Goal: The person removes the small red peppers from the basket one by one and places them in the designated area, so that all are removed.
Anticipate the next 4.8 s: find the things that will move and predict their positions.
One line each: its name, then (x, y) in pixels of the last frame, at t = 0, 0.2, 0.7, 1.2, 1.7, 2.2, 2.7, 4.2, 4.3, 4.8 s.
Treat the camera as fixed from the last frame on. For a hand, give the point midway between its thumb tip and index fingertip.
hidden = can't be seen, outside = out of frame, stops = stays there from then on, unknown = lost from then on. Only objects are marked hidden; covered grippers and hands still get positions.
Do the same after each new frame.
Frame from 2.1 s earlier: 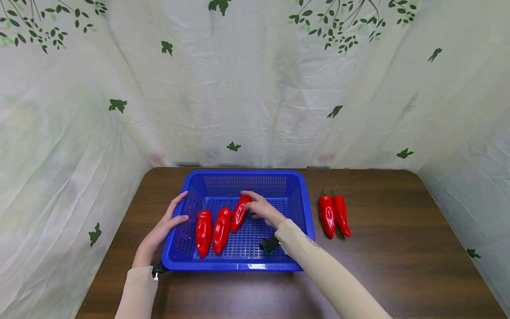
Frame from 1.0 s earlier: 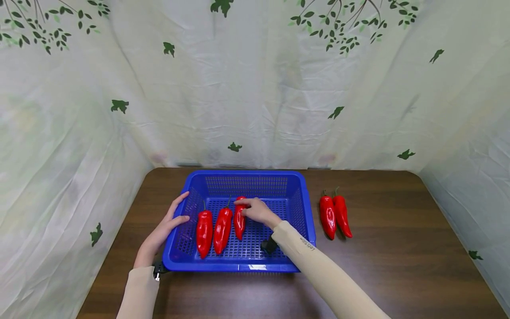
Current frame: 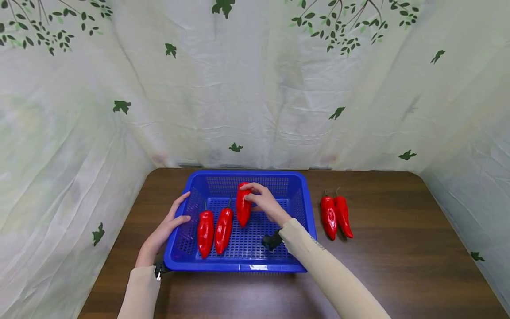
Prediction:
red pepper: (244, 205) (247, 203) (254, 198) (274, 192) (286, 195) (296, 197) (312, 199) (348, 209) (351, 209) (357, 211)
right hand: (236, 193) (238, 193) (244, 189) (264, 181) (276, 181) (287, 182) (305, 185) (341, 191) (343, 192) (350, 195)

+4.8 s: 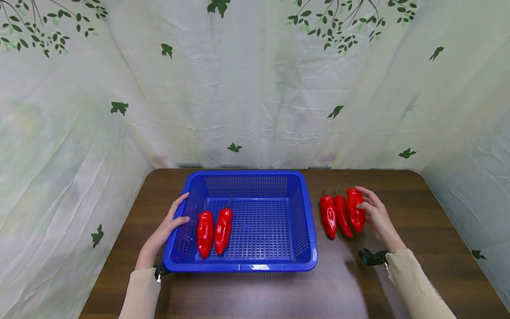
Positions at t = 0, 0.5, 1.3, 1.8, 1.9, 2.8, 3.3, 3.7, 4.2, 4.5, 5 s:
right hand: (349, 194) (352, 199) (347, 203) (347, 203) (349, 202) (346, 192) (331, 188) (316, 188) (296, 192) (287, 194) (270, 195)

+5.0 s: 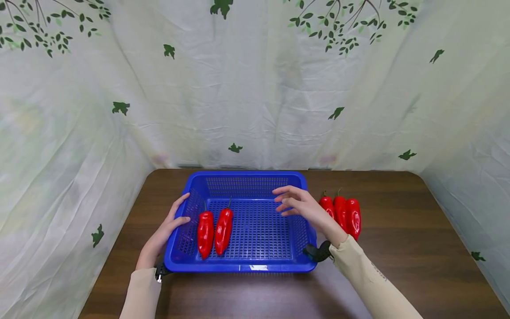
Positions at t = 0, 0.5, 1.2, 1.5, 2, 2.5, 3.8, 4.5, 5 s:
right hand: (270, 196) (254, 199) (238, 202) (235, 203) (229, 208) (224, 214) (217, 219) stops

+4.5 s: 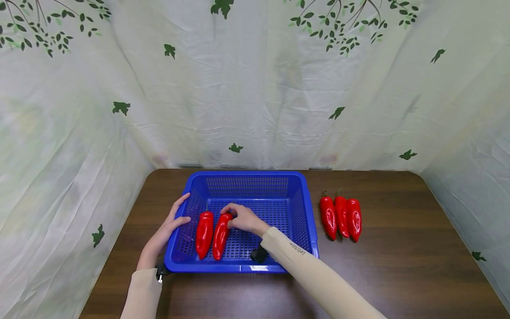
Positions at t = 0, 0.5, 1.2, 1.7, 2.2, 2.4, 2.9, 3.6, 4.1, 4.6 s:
red pepper: (221, 236) (228, 235) (235, 227) (243, 220) (253, 211) (257, 209) (268, 206) (287, 201) (300, 199) (315, 198)
right hand: (217, 221) (217, 218) (220, 210) (229, 202) (240, 195) (244, 192) (255, 189) (275, 182) (290, 179) (305, 178)

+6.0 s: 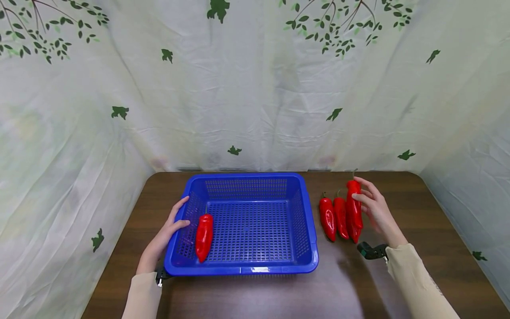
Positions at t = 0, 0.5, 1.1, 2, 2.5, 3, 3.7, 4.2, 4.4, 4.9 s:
red pepper: (355, 206) (366, 210) (369, 214) (368, 220) stops
right hand: (346, 184) (357, 190) (361, 195) (360, 201) (358, 201) (365, 198) (351, 185) (323, 181) (312, 181) (290, 181)

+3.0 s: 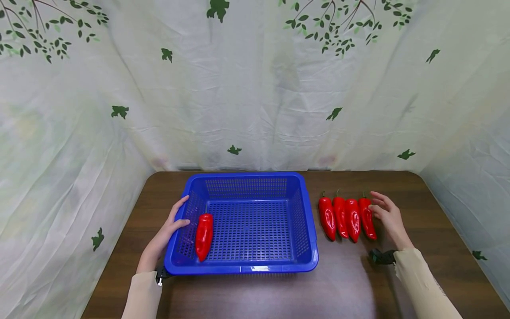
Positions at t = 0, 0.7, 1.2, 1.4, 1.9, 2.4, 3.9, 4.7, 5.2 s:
right hand: (364, 197) (350, 184) (323, 180) (311, 180) (290, 180) (272, 183) (231, 200) (219, 207) (212, 210)

